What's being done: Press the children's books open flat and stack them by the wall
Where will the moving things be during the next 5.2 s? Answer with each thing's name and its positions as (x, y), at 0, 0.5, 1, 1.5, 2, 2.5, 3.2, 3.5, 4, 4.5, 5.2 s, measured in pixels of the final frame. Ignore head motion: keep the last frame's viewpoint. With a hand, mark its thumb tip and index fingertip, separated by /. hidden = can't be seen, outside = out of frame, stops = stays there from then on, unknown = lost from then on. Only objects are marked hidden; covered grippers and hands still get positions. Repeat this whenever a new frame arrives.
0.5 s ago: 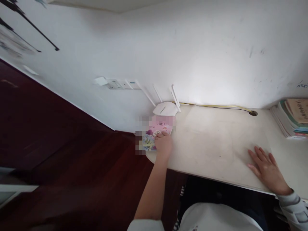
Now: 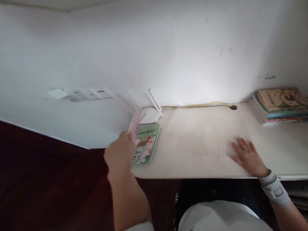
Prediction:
pink children's book: (135, 127) (204, 131) (204, 135) (204, 136) (204, 136) (211, 134) (216, 134) (215, 135) (216, 135) stops
left hand: (136, 134)/(134, 135) (192, 129)/(192, 126) (192, 134)/(192, 131) (193, 138)/(190, 132) (195, 138)/(191, 133) (224, 149)/(214, 127) (233, 148)/(237, 143) (234, 151)/(239, 145) (234, 151)/(239, 147) (232, 125)/(233, 119) (232, 126)/(232, 121)
right hand: (233, 155)/(233, 144) (233, 154)/(232, 143) (233, 154)/(232, 143) (233, 154)/(232, 143) (233, 154)/(232, 143) (237, 149)/(240, 139) (245, 146)/(242, 135) (246, 145)/(245, 132) (245, 145)/(245, 133) (244, 146)/(239, 137) (241, 145)/(240, 135)

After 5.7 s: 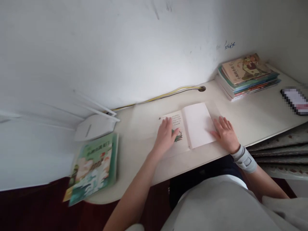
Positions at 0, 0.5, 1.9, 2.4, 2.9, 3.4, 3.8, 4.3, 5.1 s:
pink children's book: (186, 128) (185, 130) (195, 126) (194, 126) (192, 129) (202, 122) (205, 122) stops
clear plastic book cover: (187, 129) (183, 131) (186, 131) (186, 129) (189, 131) (191, 128) stops
left hand: (177, 129)/(171, 119) (156, 143)/(148, 133) (164, 142)/(167, 133) (163, 144)/(167, 135) (158, 129)/(153, 122) (200, 129)/(192, 120) (200, 132)/(190, 119) (204, 141)/(191, 120) (206, 147)/(195, 122)
right hand: (212, 131)/(215, 120) (185, 142)/(183, 131) (176, 155)/(174, 137) (183, 140)/(182, 139) (222, 130)/(223, 124) (216, 123)/(214, 113) (219, 133)/(215, 119) (217, 141)/(216, 120) (219, 135)/(219, 118)

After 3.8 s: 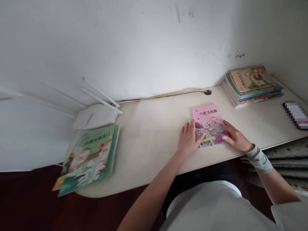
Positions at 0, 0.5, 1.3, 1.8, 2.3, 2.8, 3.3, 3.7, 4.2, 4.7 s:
pink children's book: (209, 125) (209, 125) (210, 125) (209, 127) (204, 125) (204, 125) (202, 127) (205, 126) (206, 126) (209, 128)
clear plastic book cover: (196, 127) (196, 127) (196, 128) (193, 132) (184, 131) (178, 130) (177, 132) (177, 133) (179, 133) (182, 135)
left hand: (203, 134)/(194, 120) (206, 143)/(195, 121) (207, 150)/(199, 123) (184, 128)/(185, 119) (182, 142)/(176, 131) (180, 139)/(179, 131) (185, 140)/(178, 130) (185, 140)/(178, 131) (179, 138)/(179, 131) (178, 137)/(179, 132)
right hand: (222, 137)/(219, 123) (219, 145)/(220, 125) (222, 139)/(223, 123) (206, 138)/(196, 125) (192, 143)/(186, 132) (194, 141)/(190, 131) (191, 146)/(189, 138) (183, 123)/(183, 111) (188, 123)/(187, 115) (190, 126)/(190, 121)

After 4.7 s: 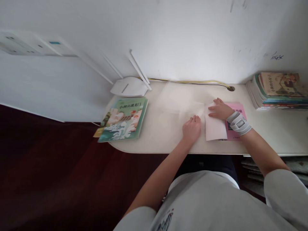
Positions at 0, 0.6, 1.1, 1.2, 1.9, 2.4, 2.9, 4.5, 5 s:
clear plastic book cover: (203, 119) (203, 119) (201, 117) (201, 118) (202, 117) (213, 117) (212, 120) (225, 116) (230, 119)
left hand: (197, 121)/(198, 118) (203, 122)/(200, 117) (203, 123)/(201, 116) (203, 123)/(201, 116) (203, 122)/(199, 114) (216, 137)/(220, 130) (217, 140)/(220, 132) (228, 113)/(225, 106) (233, 112)/(232, 102)
right hand: (209, 115)/(209, 111) (209, 134)/(206, 119) (214, 131)/(210, 128) (214, 131)/(210, 128) (210, 138)/(205, 126) (212, 111)/(213, 100) (211, 116)/(210, 108) (228, 109)/(218, 104) (241, 135)/(237, 131)

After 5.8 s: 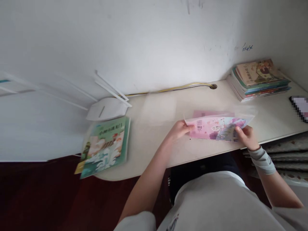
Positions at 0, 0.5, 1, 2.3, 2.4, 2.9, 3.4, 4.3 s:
pink children's book: (217, 126) (213, 130) (215, 133) (210, 138) (210, 138) (211, 138) (215, 134) (210, 132)
clear plastic book cover: (218, 122) (216, 134) (217, 129) (212, 138) (213, 138) (213, 138) (218, 132) (211, 129)
left hand: (196, 127)/(197, 124) (196, 138)/(200, 132) (198, 139)/(200, 132) (197, 138)/(197, 142) (197, 138)/(196, 142) (197, 139)/(194, 146) (196, 139)/(191, 129) (222, 145)/(229, 135)
right hand: (235, 127)/(232, 124) (231, 139)/(227, 135) unknown

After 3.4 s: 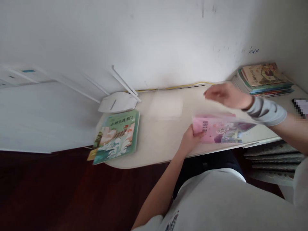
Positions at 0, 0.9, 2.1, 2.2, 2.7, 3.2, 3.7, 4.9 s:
pink children's book: (220, 130) (215, 128) (214, 129) (215, 128) (215, 118) (222, 120) stops
clear plastic book cover: (223, 128) (216, 125) (217, 125) (217, 126) (217, 116) (224, 117) stops
left hand: (202, 134)/(198, 124) (227, 140)/(233, 131) (226, 142)/(233, 137) (226, 143)/(233, 138) (227, 144)/(233, 142) unknown
right hand: (211, 96)/(210, 101) (238, 107)/(233, 109) (236, 115)/(234, 117) (237, 116)/(237, 119) (233, 106)/(238, 107) (239, 114)/(242, 117) (246, 121)/(239, 122) (238, 121)/(237, 123)

